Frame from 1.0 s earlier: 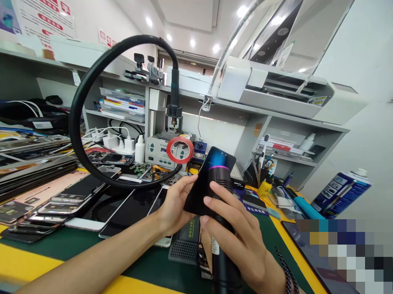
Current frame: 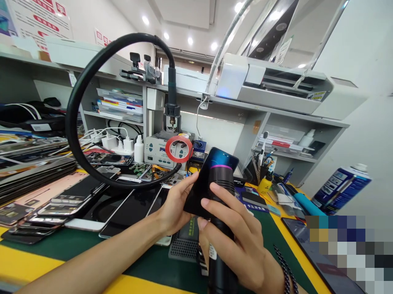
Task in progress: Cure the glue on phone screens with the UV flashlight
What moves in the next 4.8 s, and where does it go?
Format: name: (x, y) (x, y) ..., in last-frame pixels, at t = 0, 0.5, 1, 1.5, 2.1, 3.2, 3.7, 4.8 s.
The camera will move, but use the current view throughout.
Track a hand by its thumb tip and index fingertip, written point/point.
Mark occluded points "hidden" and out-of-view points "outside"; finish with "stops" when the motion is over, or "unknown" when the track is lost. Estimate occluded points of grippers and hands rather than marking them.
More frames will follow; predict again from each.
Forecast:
black UV flashlight: (222, 229) (216, 231) (199, 239) (191, 245) (194, 244) (192, 245) (186, 250) (195, 249)
black phone screen with copper back: (208, 182) (206, 181) (206, 171) (201, 170) (203, 171) (202, 171) (192, 166) (189, 162)
left hand: (199, 173)/(216, 179) (198, 172)/(218, 181) (191, 166)/(218, 178) (187, 163)/(215, 181) (191, 173)/(215, 185) (187, 163)/(216, 183) (179, 157)/(207, 173) (175, 154)/(202, 167)
right hand: (213, 226)/(204, 227) (208, 232)/(199, 233) (193, 239)/(182, 256) (184, 246)/(177, 267) (183, 247)/(178, 267) (182, 250)/(174, 268) (178, 260)/(168, 280) (189, 253)/(178, 270)

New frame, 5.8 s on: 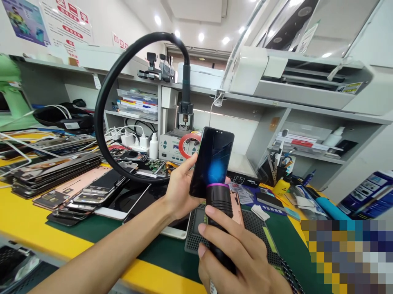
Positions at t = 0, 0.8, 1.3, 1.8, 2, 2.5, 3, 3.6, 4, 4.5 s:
black UV flashlight: (221, 237) (225, 233) (225, 235) (235, 231) (226, 235) (228, 236) (235, 229) (289, 208) (285, 184) (286, 178)
black phone screen with copper back: (212, 163) (216, 167) (217, 166) (220, 168) (219, 169) (218, 168) (223, 173) (218, 171) (211, 174) (236, 204)
left hand: (198, 155)/(225, 171) (201, 157)/(227, 169) (203, 156)/(228, 163) (207, 160)/(226, 163) (206, 158)/(227, 167) (205, 159)/(226, 167) (209, 163)/(231, 177) (209, 162)/(230, 178) (222, 168)/(217, 174) (252, 207)/(224, 191)
right hand: (212, 237)/(205, 258) (214, 236)/(208, 256) (214, 240)/(206, 253) (220, 236)/(215, 249) (216, 243)/(211, 256) (219, 241)/(211, 256) (224, 237)/(217, 241) (263, 189)/(274, 188) (279, 171)/(278, 169) (285, 170)/(282, 170)

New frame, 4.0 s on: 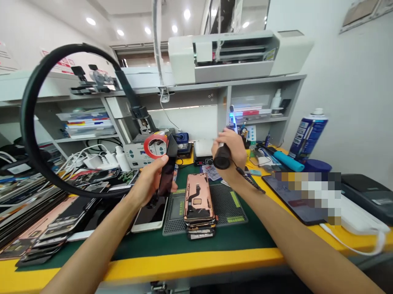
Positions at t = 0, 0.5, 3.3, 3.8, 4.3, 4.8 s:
black UV flashlight: (225, 153) (233, 147) hidden hidden (220, 159) (221, 160)
black phone screen with copper back: (168, 166) (203, 183) (199, 196) stops
black phone screen with copper back: (37, 227) (37, 227) (19, 226) outside (136, 190) (184, 164)
left hand: (172, 158)/(176, 164) (212, 180)/(191, 176) (43, 218)/(34, 222) outside (126, 186)/(152, 175) (177, 153)/(195, 157)
right hand: (218, 144)/(217, 143) (230, 141)/(229, 142) unknown

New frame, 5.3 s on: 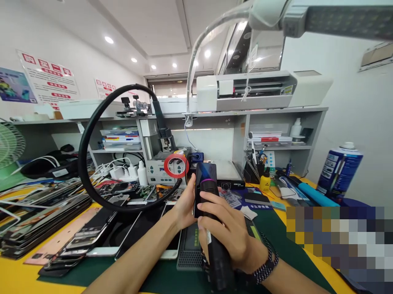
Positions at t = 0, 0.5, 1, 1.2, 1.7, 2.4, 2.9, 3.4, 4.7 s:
black UV flashlight: (215, 235) (212, 233) (213, 232) (212, 230) (217, 229) (221, 228) (220, 227) (213, 234) (197, 251)
black phone screen with copper back: (204, 185) (208, 186) (211, 186) (210, 187) (201, 186) (203, 190) (204, 190) (206, 189) (193, 180)
left hand: (196, 174)/(221, 189) (198, 176)/(225, 192) (200, 177)/(226, 193) (201, 178)/(226, 194) (197, 181)/(220, 190) (197, 179)/(215, 183) (199, 178)/(214, 184) (195, 175)/(222, 193) (179, 166)/(206, 176)
right hand: (206, 228)/(199, 224) (206, 230)/(198, 227) (207, 226)/(199, 228) (207, 225)/(198, 227) (206, 219)/(204, 220) (208, 218)/(207, 216) (208, 215)/(206, 215) (203, 230)/(198, 230) (188, 257)/(184, 265)

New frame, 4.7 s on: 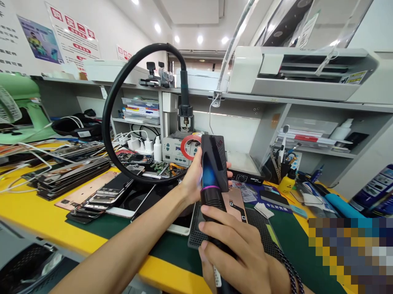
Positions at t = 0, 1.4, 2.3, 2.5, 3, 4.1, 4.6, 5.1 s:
black UV flashlight: (219, 238) (222, 241) (248, 228) (250, 226) (254, 225) (290, 220) (285, 191) (278, 185)
black phone screen with copper back: (214, 165) (206, 156) (220, 172) (221, 175) (223, 179) (231, 175) (214, 169) (230, 199)
left hand: (201, 147)/(230, 163) (194, 139)/(221, 151) (213, 153)/(234, 166) (216, 155)/(238, 170) (221, 159)/(240, 176) (216, 159)/(238, 177) (231, 166)/(223, 170) (254, 204)/(232, 188)
right hand: (208, 241)/(204, 248) (210, 241)/(208, 250) (231, 222)/(227, 225) (234, 220)/(231, 220) (236, 218)/(235, 219) (252, 201)/(253, 194) (270, 174)/(272, 172) (274, 173)/(273, 172)

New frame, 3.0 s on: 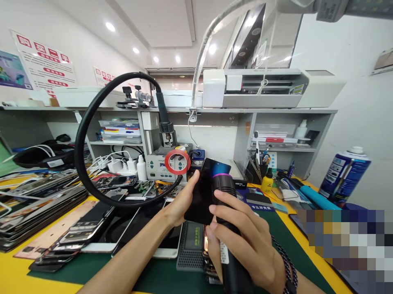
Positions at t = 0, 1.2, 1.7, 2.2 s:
black UV flashlight: (229, 232) (255, 221) (255, 193) (253, 188)
black phone screen with copper back: (206, 190) (214, 184) (197, 181) (217, 209)
left hand: (200, 172)/(221, 185) (198, 171)/(220, 185) (209, 177)/(205, 181) (237, 209)/(217, 197)
right hand: (214, 229)/(211, 230) (226, 209)/(225, 203) (242, 180)/(243, 178) (248, 178)/(247, 177)

